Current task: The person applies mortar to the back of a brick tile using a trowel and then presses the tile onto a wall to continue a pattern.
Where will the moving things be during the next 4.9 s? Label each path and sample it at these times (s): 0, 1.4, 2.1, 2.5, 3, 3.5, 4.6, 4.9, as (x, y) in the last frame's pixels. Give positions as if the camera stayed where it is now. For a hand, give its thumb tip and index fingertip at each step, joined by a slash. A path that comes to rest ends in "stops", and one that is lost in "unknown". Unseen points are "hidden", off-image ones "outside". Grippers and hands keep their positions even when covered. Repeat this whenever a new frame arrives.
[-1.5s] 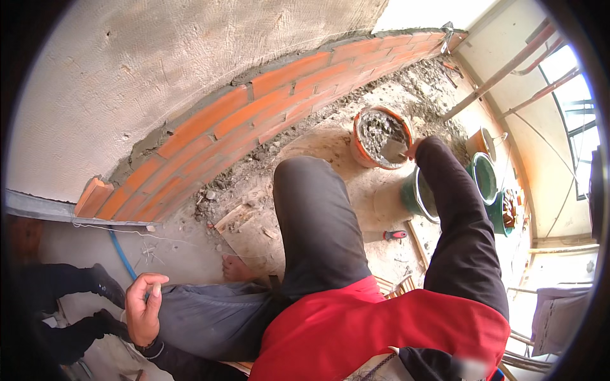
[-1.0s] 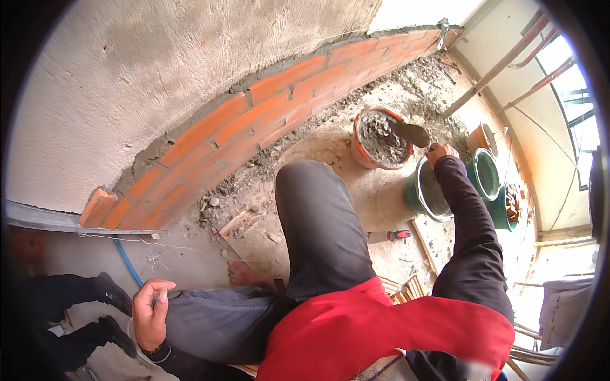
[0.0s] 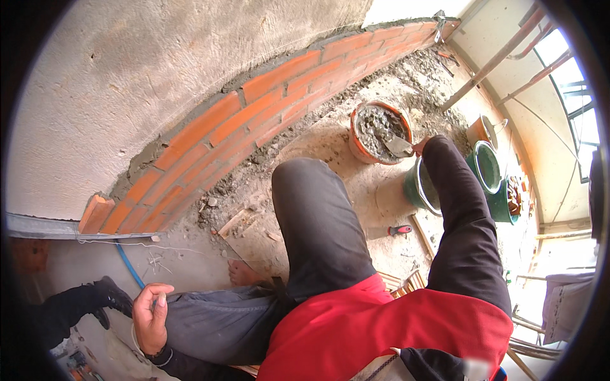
pointed trowel with wooden handle: (400, 147) (398, 141) (389, 142) (386, 146) (396, 144) hidden (227, 131) (213, 148)
left hand: (161, 297)/(167, 295) (162, 299)/(167, 296) (167, 295)/(170, 289) (168, 297)/(172, 293) (173, 294)/(175, 290) (206, 278)/(197, 285) (262, 297)/(250, 294) (262, 296)/(250, 291)
right hand: (412, 150)/(416, 155) (415, 146)/(422, 140) (403, 146)/(408, 140) (401, 153)/(407, 149) (400, 145)/(398, 140) unknown

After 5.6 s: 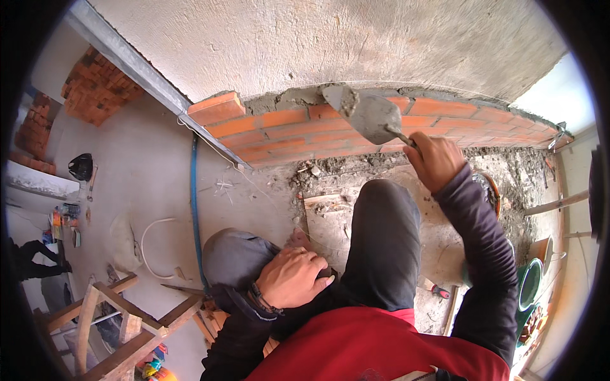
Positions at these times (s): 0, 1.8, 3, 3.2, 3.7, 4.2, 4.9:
pointed trowel with wooden handle: (374, 117) (353, 121) (300, 132) (276, 138) (356, 156) (494, 215) (480, 224)
left hand: (329, 279)/(320, 266) (326, 277)/(318, 265) (332, 297)/(327, 278) (329, 297)/(325, 279) (325, 293)/(323, 276) (324, 289)/(320, 272) (326, 284)/(321, 269)
right hand: (408, 148)/(416, 144) (375, 158)/(381, 151) (295, 168)/(293, 180) (277, 176)/(284, 180) (382, 207)/(380, 213) (499, 231)/(504, 232) (487, 238)/(489, 240)

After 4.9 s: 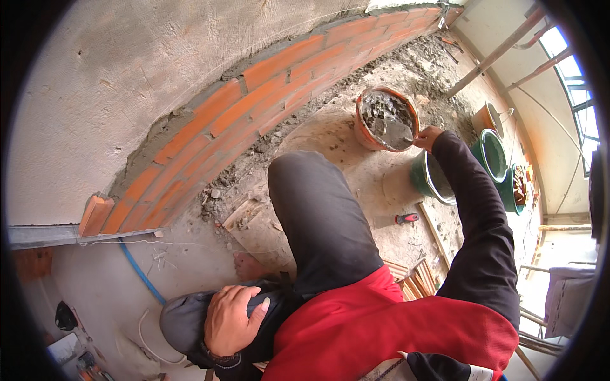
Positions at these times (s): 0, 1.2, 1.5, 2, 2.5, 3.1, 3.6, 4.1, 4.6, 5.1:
pointed trowel with wooden handle: (397, 135) (169, 179) (155, 171) (143, 173) (170, 181) (170, 199) (185, 170) (145, 184) (186, 127) (200, 115)
left hand: (266, 305)/(254, 292) (275, 306)/(262, 298) (279, 309)/(266, 299) (279, 313)/(265, 301) (280, 313)/(266, 303) (280, 316)/(266, 302) (278, 317)/(265, 302) (276, 316)/(262, 300) stops
right hand: (412, 144)/(417, 144) (198, 157)/(209, 150) (185, 161)/(196, 146) (167, 159)/(177, 142) (212, 196)/(214, 183) (200, 220)/(206, 212) (207, 208)/(214, 200) (171, 182)/(182, 169) (225, 112)/(229, 110) (235, 101)/(246, 96)

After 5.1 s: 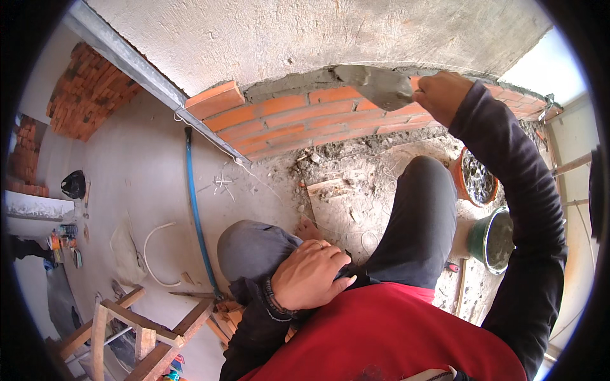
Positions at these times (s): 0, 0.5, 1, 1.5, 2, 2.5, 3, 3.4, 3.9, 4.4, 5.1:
pointed trowel with wooden handle: (384, 88) (390, 86) (396, 91) (394, 90) (391, 97) (372, 101) (387, 105) (376, 112) (354, 102) (358, 119) (379, 109)
left hand: (349, 280)/(344, 260) (349, 278)/(343, 260) (348, 277)/(343, 259) (347, 275)/(342, 257) (346, 275)/(340, 258) (343, 270)/(335, 257) (348, 262)/(339, 249) (345, 264)/(337, 252) (346, 261)/(335, 248) stops
right hand: (420, 97)/(425, 99) (419, 94)/(428, 94) (427, 99)/(437, 103) (431, 102)/(435, 104) (425, 128)/(430, 119) (381, 143)/(385, 137) (399, 137)/(402, 138) (394, 145)/(399, 146) (372, 137)/(377, 130) (381, 146)/(387, 144) (391, 140)/(394, 141)

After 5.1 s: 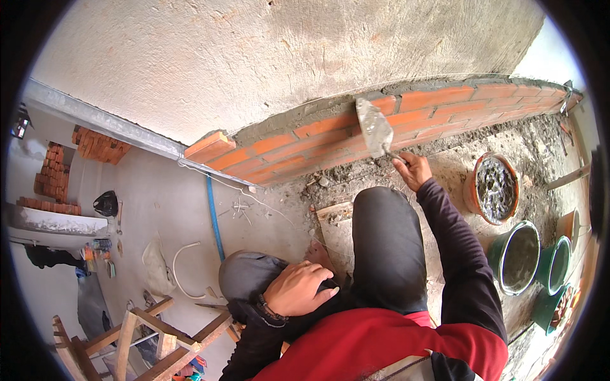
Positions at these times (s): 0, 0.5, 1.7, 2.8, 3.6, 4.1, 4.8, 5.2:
pointed trowel with wooden handle: (376, 131) (489, 186) (473, 245) (501, 272) stops
orange brick tile: hidden hidden hidden hidden hidden hidden (550, 313) (549, 327)
left hand: (333, 291)/(327, 276) (329, 294)/(325, 279) (336, 283)/(336, 262) (301, 246)/(299, 233) (515, 273)/(501, 243) unknown
right hand: (395, 162)/(399, 162) (481, 220)/(474, 220) (473, 274)/(474, 272) (503, 294)/(506, 290) (424, 379)/(415, 379) outside (549, 315)/(539, 323) (547, 334)/(542, 334)

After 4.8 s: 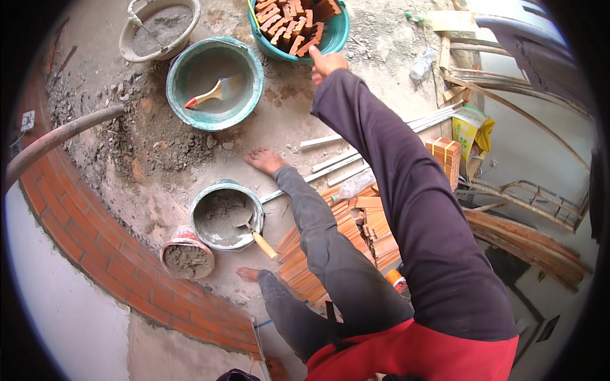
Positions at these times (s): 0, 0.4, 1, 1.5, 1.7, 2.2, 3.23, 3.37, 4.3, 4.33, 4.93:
putty knife with red and black handle: (259, 229) (259, 229) (259, 229) (259, 229) (259, 229) (259, 229) (238, 260) (225, 284) (232, 300) (233, 300) (225, 304)
orange brick tile: (309, 40) (335, 50) (264, 207) (228, 349) (232, 357) (237, 336) (209, 316) (206, 321) (216, 331) stops
right hand: (310, 51)/(319, 64) (348, 48)/(343, 57) (308, 228)/(304, 217) (251, 353)/(251, 345) (253, 361)/(253, 355) (260, 282)/(260, 278) (249, 262)/(243, 254) (235, 285)/(229, 278) (239, 301)/(236, 295) (241, 300)/(238, 295) (234, 306)/(230, 299)

